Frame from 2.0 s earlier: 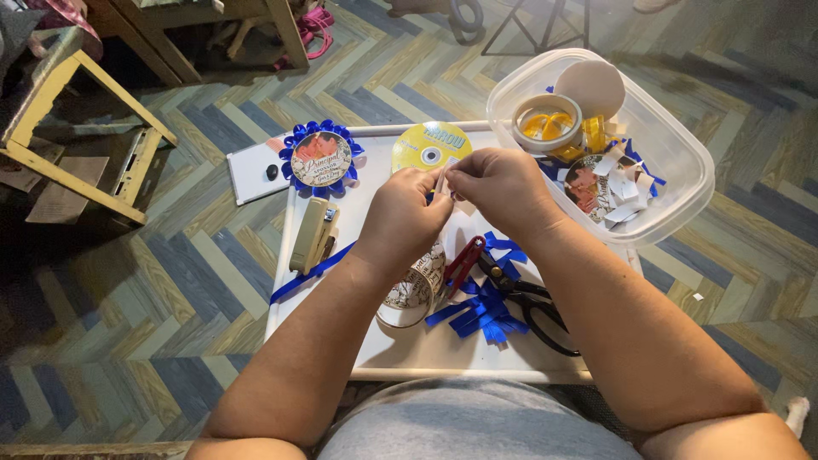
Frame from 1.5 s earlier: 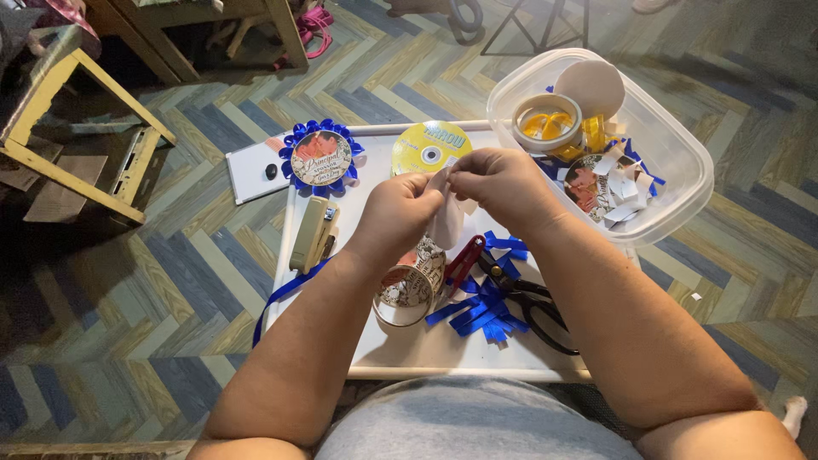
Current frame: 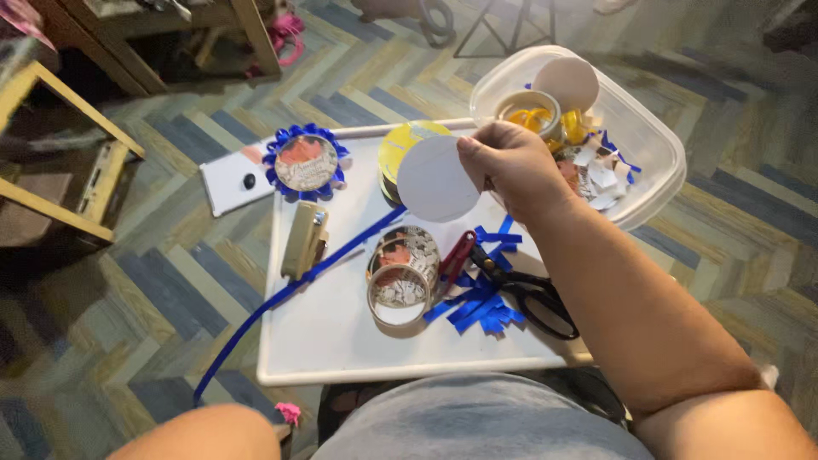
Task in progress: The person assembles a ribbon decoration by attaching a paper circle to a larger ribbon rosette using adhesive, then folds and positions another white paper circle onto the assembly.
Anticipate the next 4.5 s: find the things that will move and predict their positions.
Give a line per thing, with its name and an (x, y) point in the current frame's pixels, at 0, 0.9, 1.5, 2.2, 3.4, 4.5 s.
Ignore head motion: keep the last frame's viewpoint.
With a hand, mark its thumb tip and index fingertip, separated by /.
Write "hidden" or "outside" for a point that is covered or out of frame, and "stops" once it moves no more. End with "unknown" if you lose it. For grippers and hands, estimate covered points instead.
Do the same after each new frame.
white paper circle: (438, 179) (492, 218) (438, 150) (451, 155) (426, 118) (411, 110)
left hand: (412, 265)/(400, 226) (413, 330)/(434, 287) (421, 147)/(413, 120) (428, 158)/(431, 139) (419, 142)/(358, 101) (412, 142)/(371, 115)
right hand: (466, 140)/(466, 145) (490, 199)/(500, 190) (459, 129)/(457, 124) (470, 129)/(479, 125) (467, 120)/(453, 133) (423, 149)/(427, 154)

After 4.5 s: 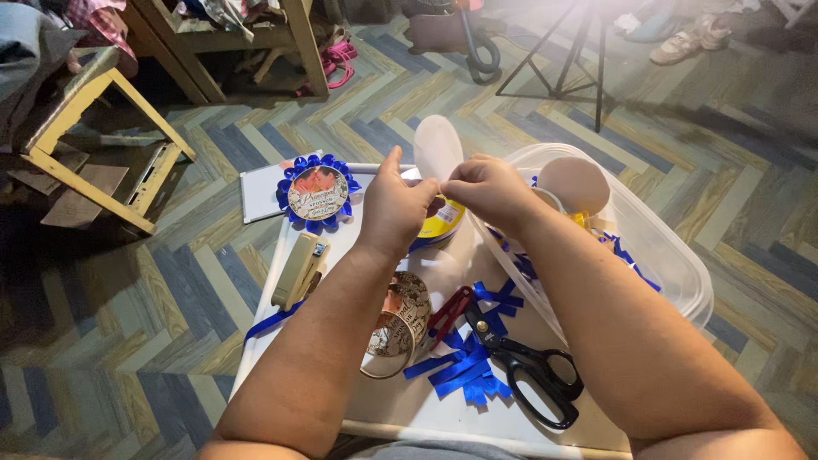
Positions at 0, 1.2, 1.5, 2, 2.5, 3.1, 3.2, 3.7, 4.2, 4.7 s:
white paper circle: (438, 149) (445, 159) (444, 160) (442, 162) (442, 161) (440, 162) (440, 163) (440, 165) (439, 169) (439, 173)
left hand: (433, 182)/(398, 149) (436, 180)/(416, 154) stops

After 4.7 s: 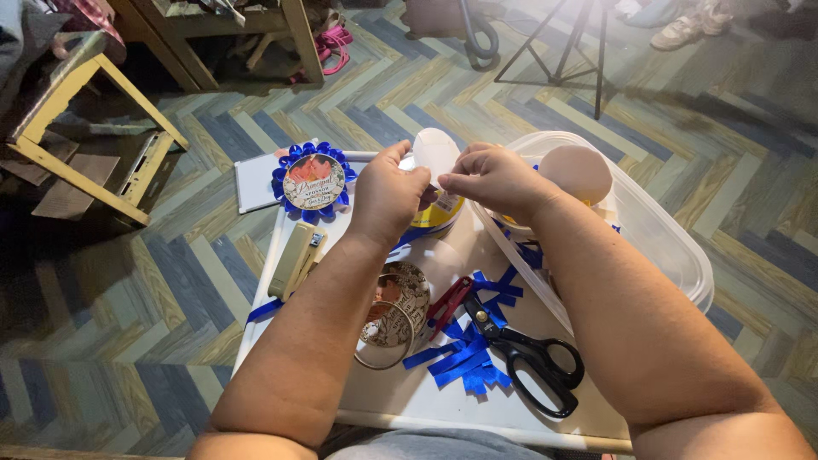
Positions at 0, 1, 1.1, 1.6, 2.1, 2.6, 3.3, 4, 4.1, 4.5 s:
left hand: (425, 169)/(413, 143) (423, 171)/(410, 144) (426, 170)/(413, 142) (429, 172)/(404, 139) (435, 173)/(401, 132) (438, 174)/(404, 131) (436, 175)/(401, 133) (429, 177)/(396, 135) (426, 177)/(393, 134) (426, 176)/(390, 131)

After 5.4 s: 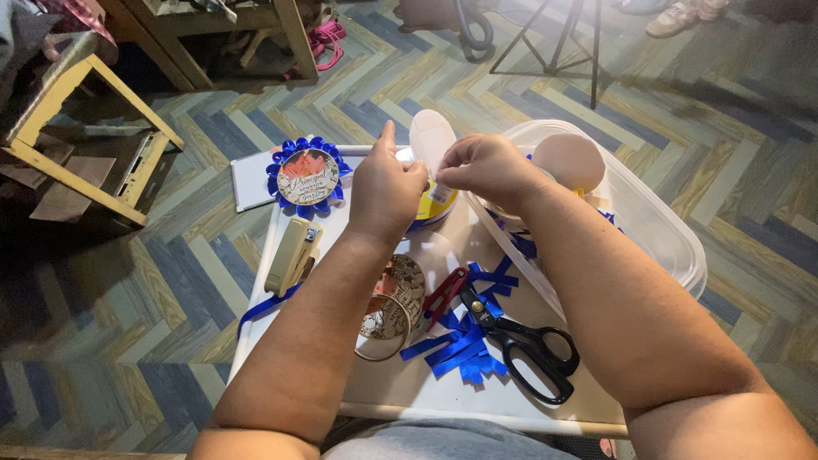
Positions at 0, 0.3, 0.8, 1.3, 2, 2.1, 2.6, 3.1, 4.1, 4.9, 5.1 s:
white paper circle: (432, 143) (435, 141) (437, 138) (437, 139) (434, 143) (435, 143) (435, 143) (387, 150) (404, 163) (421, 220) (418, 206)
small white tape backing strip: hidden hidden hidden hidden hidden hidden hidden (429, 171) (447, 156) (442, 165) (440, 167)
left hand: (419, 166)/(386, 122) (425, 165)/(391, 120) (428, 163)/(392, 116) (429, 165)/(393, 120) (426, 167)/(389, 118) (427, 167)/(391, 119) (429, 170)/(393, 121) (358, 174)/(328, 140) (375, 189)/(374, 178) (423, 196)/(424, 180) (413, 189)/(411, 175)
right hand: (441, 180)/(444, 180) (442, 182)/(443, 182) (439, 178)/(442, 177) (441, 179)/(442, 176) (441, 179)/(443, 179) (441, 179)/(443, 180) (446, 182)/(444, 179) (453, 179)/(452, 176) (455, 156)/(448, 163) (443, 190)/(443, 191) (448, 163)/(450, 160)

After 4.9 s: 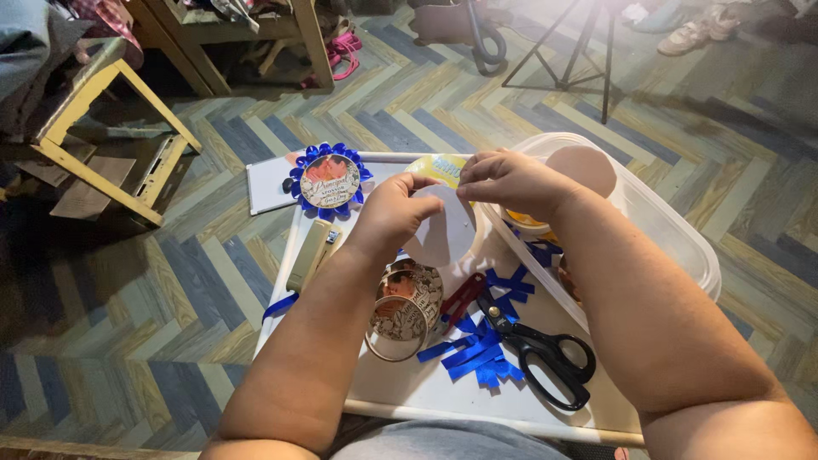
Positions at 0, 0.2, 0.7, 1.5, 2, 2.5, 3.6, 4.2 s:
white paper circle: (438, 225) (436, 211) (392, 196) (406, 212) (413, 214) (422, 211) (442, 224) (436, 222)
left hand: (442, 201)/(443, 186) (433, 194)/(430, 180) (384, 175)/(384, 163) (397, 192)/(400, 171) (403, 196)/(409, 174) (414, 194)/(420, 172) (441, 193)/(450, 184) (437, 198)/(443, 185)
right hand: (462, 196)/(461, 197) (467, 169)/(468, 167) (474, 161)/(472, 160) (465, 189)/(474, 164) (468, 189)/(476, 163) (563, 165)/(551, 158) (447, 178)/(452, 192) (443, 181)/(447, 194)

